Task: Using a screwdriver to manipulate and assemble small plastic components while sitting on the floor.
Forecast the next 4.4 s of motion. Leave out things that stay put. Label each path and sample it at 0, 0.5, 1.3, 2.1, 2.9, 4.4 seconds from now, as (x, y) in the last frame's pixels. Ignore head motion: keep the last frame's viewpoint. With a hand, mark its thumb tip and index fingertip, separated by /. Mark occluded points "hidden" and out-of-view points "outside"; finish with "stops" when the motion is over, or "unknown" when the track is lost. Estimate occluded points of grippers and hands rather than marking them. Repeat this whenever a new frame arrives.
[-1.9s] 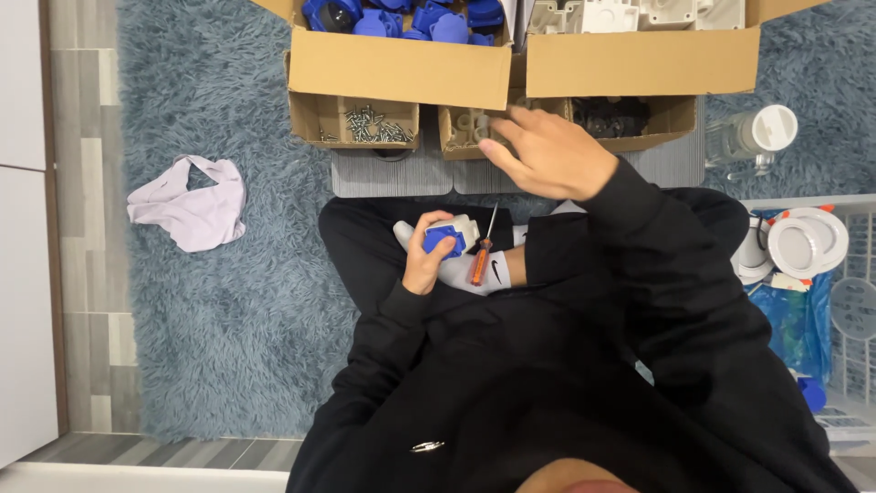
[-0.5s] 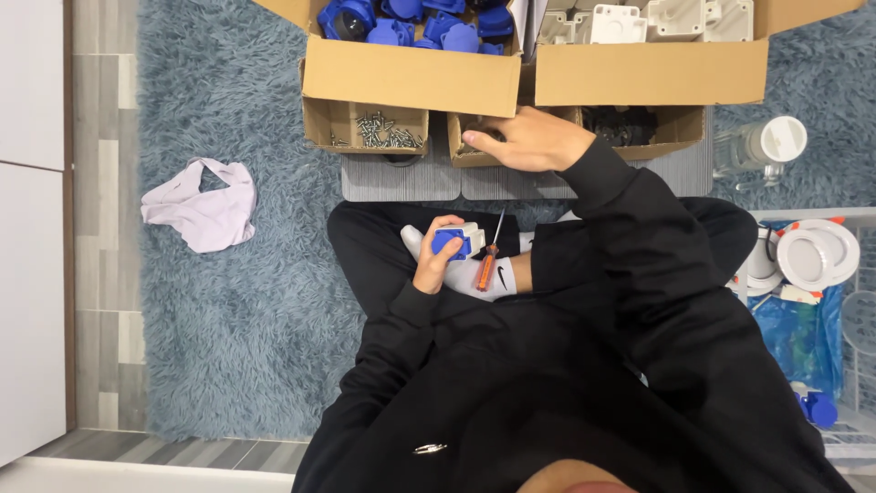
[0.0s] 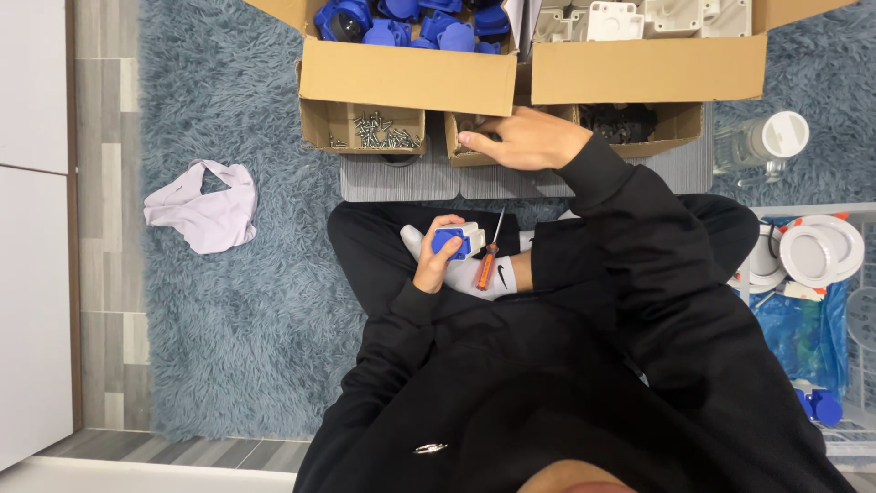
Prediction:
blue and white socket box: (458, 242) (457, 241) (461, 245) (472, 243) (502, 238) (512, 218)
small white plastic plug: hidden (506, 136) (497, 246) (498, 240) hidden hidden
left hand: (460, 235)/(460, 219) (457, 235)/(460, 219) (453, 235)/(462, 221) (477, 240)/(471, 220) (523, 255)/(497, 217) (529, 232)/(510, 191)
right hand: (467, 138)/(481, 147) (511, 156)/(502, 154) (494, 252)/(494, 237) (501, 246)/(500, 240) (516, 222)/(514, 236) (543, 203)/(550, 235)

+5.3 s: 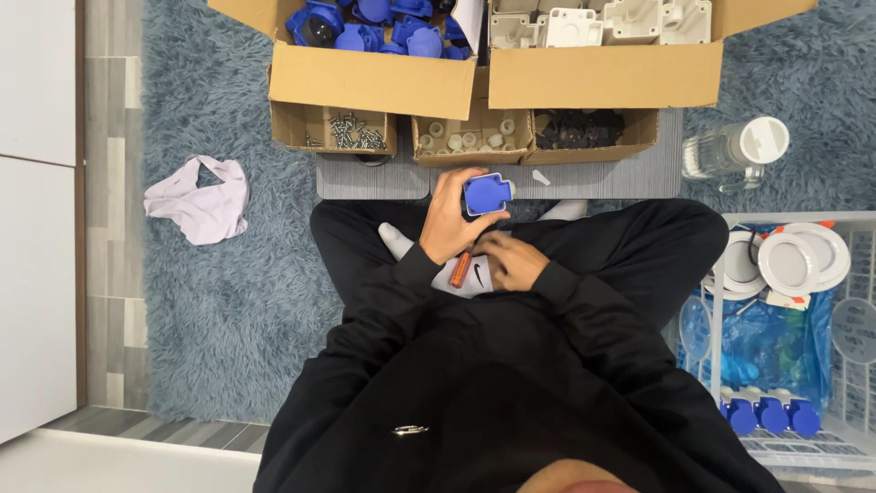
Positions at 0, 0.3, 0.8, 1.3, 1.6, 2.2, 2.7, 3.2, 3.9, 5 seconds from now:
orange-handled screwdriver: (464, 260) (462, 265) (476, 252) (478, 230) (396, 176) (345, 139) (390, 136) (435, 146) (467, 156) hidden
small metal screw: hidden hidden hidden hidden hidden hidden (338, 127) (355, 132) (361, 149) hidden
left hand: (508, 215)/(484, 169) (507, 210)/(480, 165) (461, 220)/(442, 211) (442, 218)/(421, 239) (443, 217)/(418, 242) (435, 217)/(416, 246) (357, 163)/(330, 144) (359, 137)/(357, 120) (361, 154)/(365, 143) (510, 204)/(492, 165)
right hand: (499, 269)/(482, 251) (483, 278)/(461, 258) (480, 265)/(468, 258) (526, 239)/(536, 221) (492, 179)/(534, 159) (407, 144)/(418, 122) (465, 131)/(494, 110) (492, 130)/(527, 109) (524, 134)/(561, 110) unknown

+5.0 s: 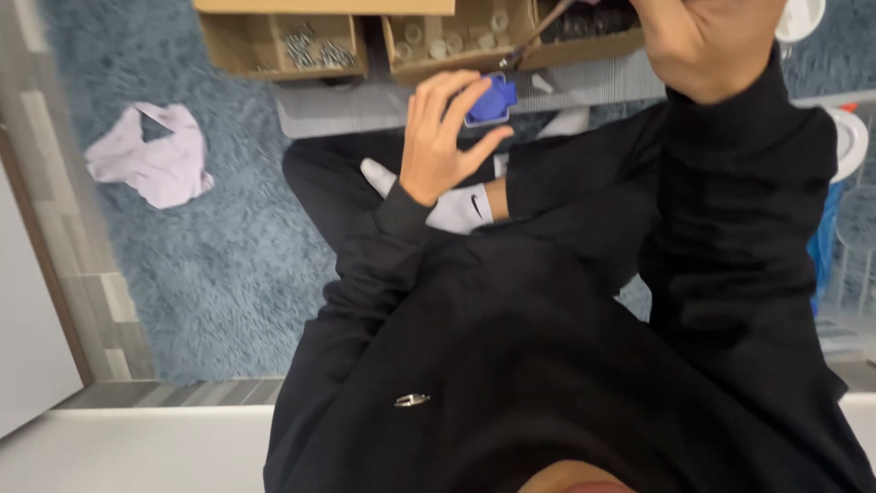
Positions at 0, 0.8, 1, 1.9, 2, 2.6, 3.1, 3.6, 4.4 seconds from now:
orange-handled screwdriver: hidden (548, 9) (548, 4) (554, 8) (554, 12) (556, 24) (550, 18) (544, 31) (546, 32)

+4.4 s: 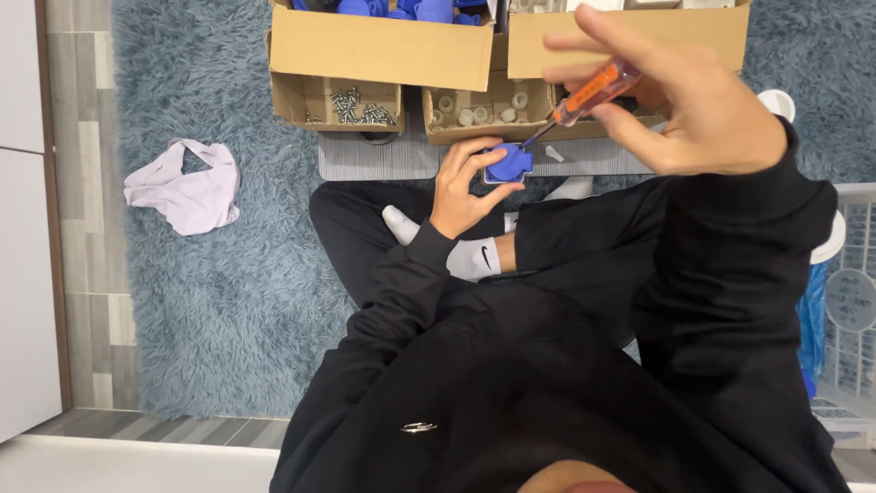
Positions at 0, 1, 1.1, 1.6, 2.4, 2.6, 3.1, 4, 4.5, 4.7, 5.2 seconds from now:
blue and white socket box: (508, 163) (508, 162) (508, 162) (508, 164) (506, 163) (507, 162) (506, 162) (498, 182) (514, 168) stops
orange-handled screwdriver: (569, 110) (565, 109) (563, 107) (564, 104) (551, 111) (551, 119) (557, 122) (423, 98) (453, 92) (498, 96) (524, 103)
small metal screw: hidden hidden hidden hidden hidden hidden hidden hidden (371, 92) (382, 100) (383, 115)
left hand: (521, 186)/(505, 153) (522, 186)/(504, 152) (522, 186)/(504, 152) (521, 187)/(505, 153) (521, 187)/(504, 152) (520, 187)/(504, 152) (520, 185)/(503, 151) (513, 183)/(501, 169) (526, 193)/(501, 154) (453, 168)/(425, 147) (393, 131)/(380, 103)
right hand: (605, 113)/(584, 19) (589, 121)/(578, 17) (577, 110)/(572, 33) (514, 90)/(571, 35) (534, 116)/(540, 60) (561, 133)/(546, 80) (549, 123)/(572, 75) (435, 115)/(440, 85) (470, 107)/(500, 79) (517, 111)/(568, 84) (555, 115)/(614, 84)

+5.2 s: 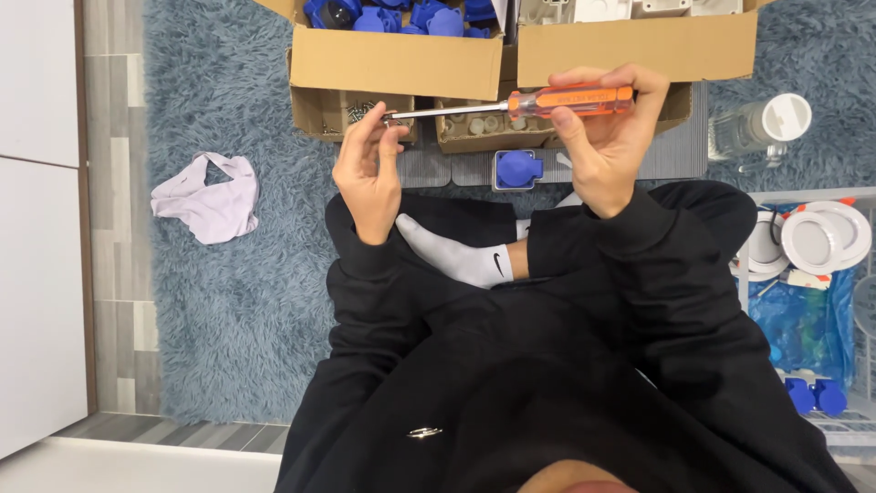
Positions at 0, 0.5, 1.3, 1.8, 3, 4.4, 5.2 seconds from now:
orange-handled screwdriver: (523, 104) (537, 110) (574, 160) (604, 149) (574, 137) (558, 152) (546, 155)
small metal screw: (387, 118) (396, 125) (473, 196) (530, 177) (515, 170) (507, 195) (503, 192)
left hand: (397, 134)/(385, 107) (394, 136)/(392, 122) (466, 204)/(471, 191) (522, 205)/(513, 165) (525, 174)/(511, 148) stops
right hand: (553, 115)/(610, 85) (570, 121)/(625, 90) (598, 168)/(645, 119) (621, 149)/(697, 92) (562, 129)/(620, 71) (588, 151)/(563, 97) (575, 157)/(542, 105)

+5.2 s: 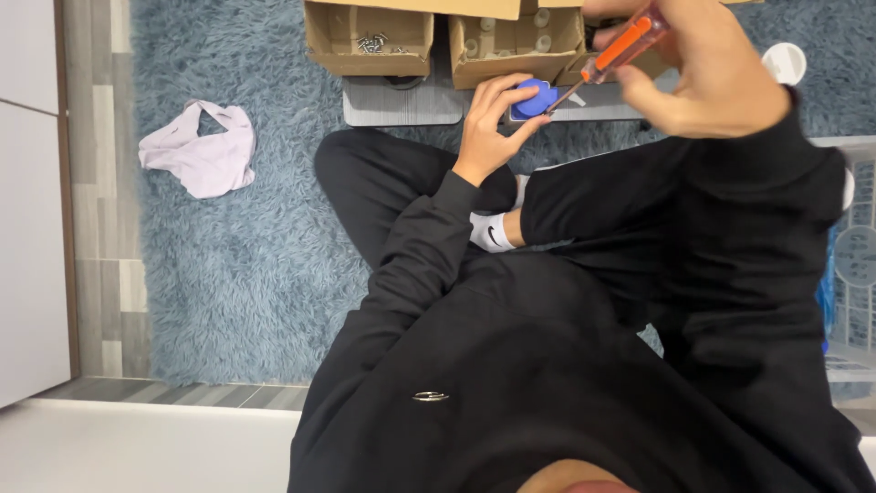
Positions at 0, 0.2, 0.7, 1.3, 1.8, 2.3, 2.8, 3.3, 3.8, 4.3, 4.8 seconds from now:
blue and white socket box: (532, 99) (533, 98) (540, 91) (540, 90) (544, 88) (544, 88) (541, 90) (541, 88) (534, 113) (548, 96) (568, 73)
orange-handled screwdriver: (598, 68) (599, 62) (612, 45) (613, 52) (626, 52) (611, 60) (616, 56) (632, 56) (485, 19) (467, 16) outside
small metal screw: (547, 112) (552, 110) (566, 95) (572, 85) (579, 70) (574, 79) (580, 73) hidden hidden hidden hidden
left hand: (547, 120)/(537, 91) (547, 120)/(537, 91) (550, 116)/(541, 83) (550, 117)/(542, 82) (554, 119)/(545, 84) (553, 119)/(546, 84) (551, 119)/(541, 86) (552, 118)/(543, 86) (550, 124)/(538, 105) (548, 128)/(534, 94) (422, 29)/outside
right hand: (628, 72)/(603, 8) (604, 67)/(605, 15) (571, 25)/outside (586, 55)/outside (662, 68)/outside (590, 65)/(606, 12) (620, 73)/(617, 25) (634, 69)/(653, 24) (501, 45)/(509, 20) (476, 42)/(498, 4) (573, 13)/outside

